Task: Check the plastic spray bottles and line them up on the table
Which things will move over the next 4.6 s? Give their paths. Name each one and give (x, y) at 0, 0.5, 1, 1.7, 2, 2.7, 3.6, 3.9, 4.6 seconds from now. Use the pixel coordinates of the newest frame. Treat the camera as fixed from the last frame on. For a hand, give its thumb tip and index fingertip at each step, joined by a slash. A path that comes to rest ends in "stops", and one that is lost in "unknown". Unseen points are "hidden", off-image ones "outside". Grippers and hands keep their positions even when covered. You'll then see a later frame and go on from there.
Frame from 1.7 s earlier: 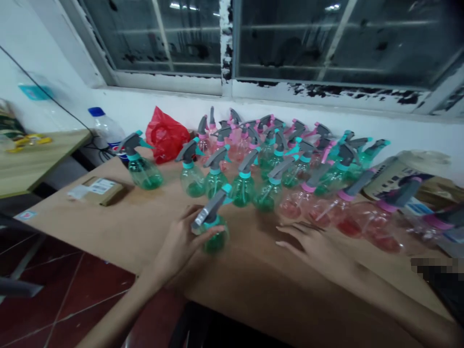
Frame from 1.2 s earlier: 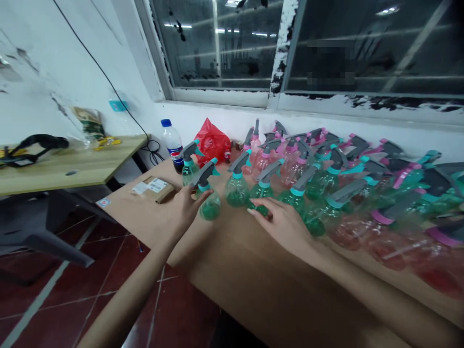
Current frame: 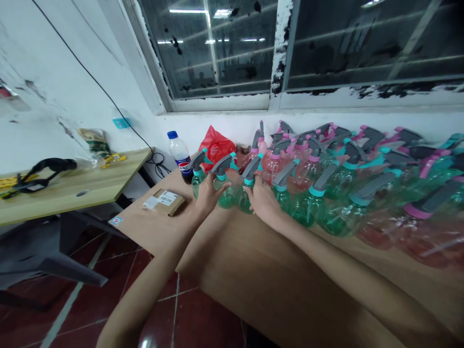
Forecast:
green spray bottle with grey trigger head: (249, 189) (244, 213) (309, 265) (429, 281) (429, 275) (433, 275) (433, 275) (436, 275) (438, 275)
left hand: (230, 184)/(221, 173) (237, 217)/(230, 199) (348, 267)/(338, 237) (453, 275)/outside (459, 268)/outside outside (449, 270)/(454, 270) (456, 270)/(458, 270) (459, 270)/outside
right hand: (247, 186)/(249, 174) (245, 214)/(247, 202) (315, 279)/(312, 263) (441, 313)/(419, 281) (431, 302)/(408, 271) (433, 301)/(407, 274) (434, 302)/(409, 273) (437, 302)/(411, 273) (439, 303)/(413, 272)

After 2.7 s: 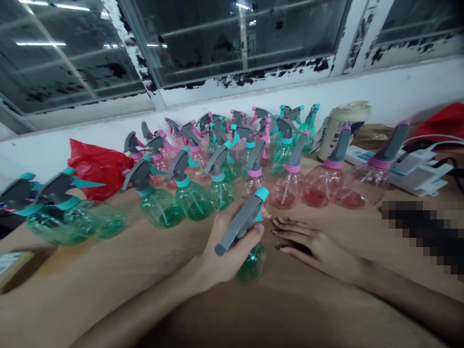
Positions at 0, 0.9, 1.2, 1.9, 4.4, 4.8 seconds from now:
left hand: (258, 226)/(264, 219) (252, 232)/(248, 232) (254, 230)/(250, 231) (253, 230)/(259, 224) (250, 230)/(264, 210) unknown

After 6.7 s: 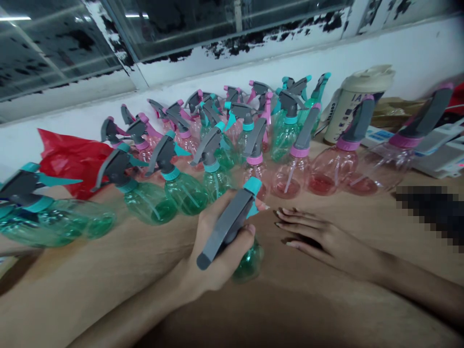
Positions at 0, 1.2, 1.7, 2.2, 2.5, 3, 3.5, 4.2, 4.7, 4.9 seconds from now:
green spray bottle with grey trigger head: (239, 238) (241, 233) (242, 237) (243, 240) (232, 269) (90, 281) (89, 231) (100, 206) stops
green spray bottle with grey trigger head: (140, 190) (140, 190) (140, 190) (140, 190) (140, 190) (140, 190) (140, 190) (72, 241) outside outside
left hand: (249, 226)/(256, 218) (264, 225)/(261, 203) unknown
right hand: (292, 245)/(276, 229) (293, 246)/(277, 228) (292, 245)/(277, 231) (292, 247)/(276, 228) (287, 248)/(273, 229) (201, 250)/(198, 229) (119, 216)/(140, 180) (110, 226)/(141, 193) outside/(152, 279) outside/(189, 293)

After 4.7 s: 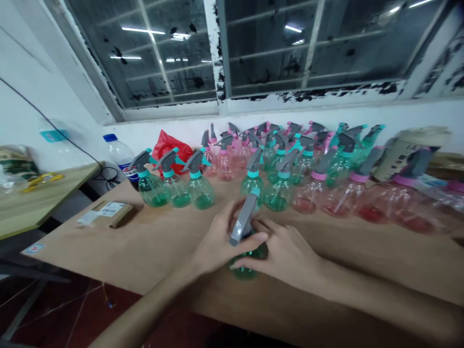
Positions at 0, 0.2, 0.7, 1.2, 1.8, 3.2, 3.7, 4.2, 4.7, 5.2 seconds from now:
green spray bottle with grey trigger head: (245, 242) (281, 252) (316, 230) (318, 226) (314, 218) (314, 218) (312, 217) (315, 216) (314, 215) (311, 216)
left hand: (265, 237)/(254, 200) (293, 244)/(299, 215) (327, 217)/(338, 208) (331, 217)/(339, 210) (325, 208)/(332, 199) (326, 207)/(332, 202) (325, 208)/(331, 196) (326, 204)/(325, 203) (324, 203)/(328, 201) (320, 204)/(323, 200)
right hand: (236, 261)/(244, 230) (267, 288)/(271, 246) (338, 255)/(327, 234) (334, 248)/(323, 231) (334, 245)/(321, 233) stops

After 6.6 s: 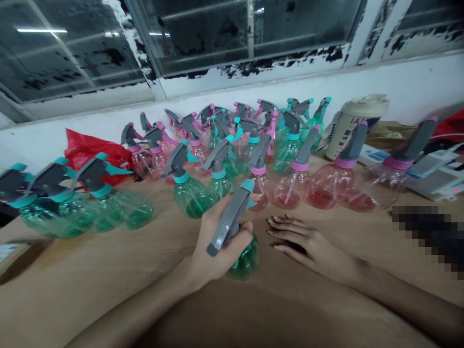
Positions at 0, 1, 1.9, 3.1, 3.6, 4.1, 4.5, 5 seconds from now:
green spray bottle with grey trigger head: (238, 238) (238, 238) (238, 238) (239, 241) (240, 246) (228, 251) (145, 252) (139, 216)
left hand: (248, 222)/(251, 219) (248, 226)/(248, 224) (247, 221)/(251, 222) (257, 226)/(248, 211) (242, 245)/(232, 199) (235, 262)/(229, 234) (150, 260)/(148, 243) (145, 220)/(140, 209)
right hand: (281, 250)/(268, 239) (281, 250)/(269, 239) (281, 250)/(268, 238) (280, 249)/(268, 238) (280, 248)/(268, 238) (281, 250)/(269, 241) (258, 247)/(250, 236) (180, 207)/(188, 178)

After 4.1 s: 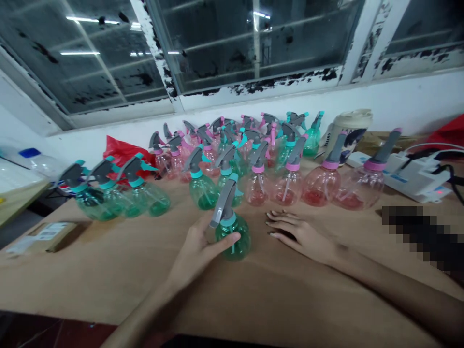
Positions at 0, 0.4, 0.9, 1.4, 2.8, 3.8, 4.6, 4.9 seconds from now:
green spray bottle with grey trigger head: (231, 225) (169, 226) (163, 202) (168, 194) (171, 185) stops
green spray bottle with grey trigger head: (201, 183) (201, 183) (201, 183) (199, 188) (267, 243) (253, 218) (249, 215) (249, 214)
left hand: (235, 234)/(232, 216) (172, 233)/(170, 223) (168, 205)/(163, 198) (171, 194)/(165, 186) (289, 224)/(289, 203) (262, 202)/(260, 203) (260, 201)/(269, 185) (261, 201)/(268, 186)
right hand: (276, 237)/(266, 230) (256, 231)/(250, 225) (195, 196)/(202, 175) (188, 191)/(203, 174) (254, 274)/(262, 230) (297, 223)/(290, 221) (281, 221)/(272, 217) (287, 208)/(282, 207)

